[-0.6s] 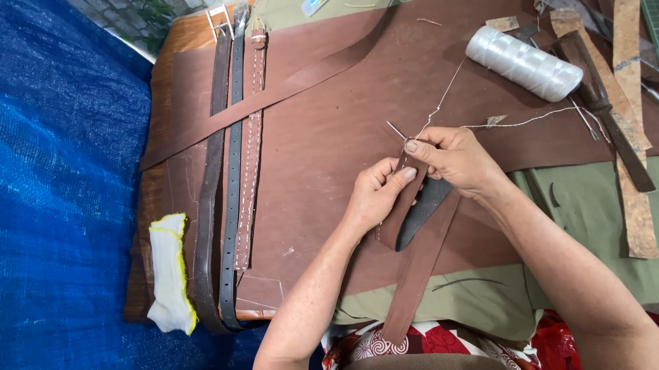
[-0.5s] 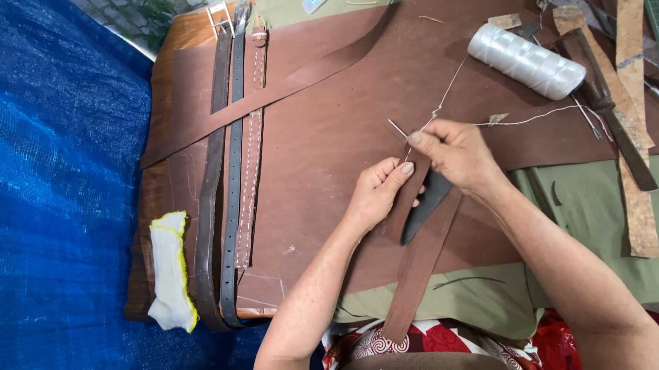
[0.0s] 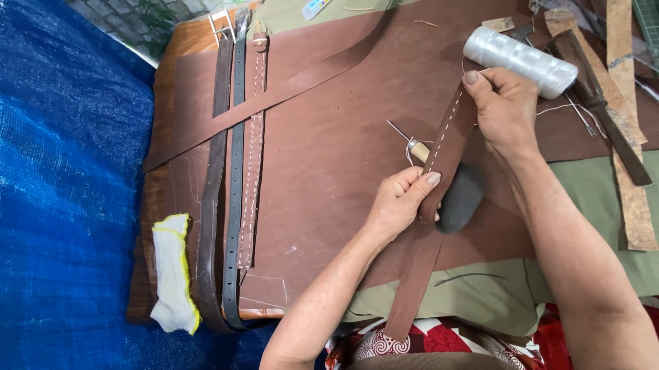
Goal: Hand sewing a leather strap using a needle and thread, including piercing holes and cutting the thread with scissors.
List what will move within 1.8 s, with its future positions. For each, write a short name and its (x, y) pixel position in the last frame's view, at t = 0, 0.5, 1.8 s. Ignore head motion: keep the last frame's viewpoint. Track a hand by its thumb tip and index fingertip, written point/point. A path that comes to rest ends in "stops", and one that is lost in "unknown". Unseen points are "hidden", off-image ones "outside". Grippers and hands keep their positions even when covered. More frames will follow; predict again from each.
brown leather strap with white stitching along one edge: (435, 195) (436, 194) (408, 176)
left hand: (436, 174)/(432, 195) (434, 176)/(414, 199) (436, 103)/(435, 101)
right hand: (466, 72)/(468, 83) (488, 27)/(491, 43) (472, 54)/(466, 58)

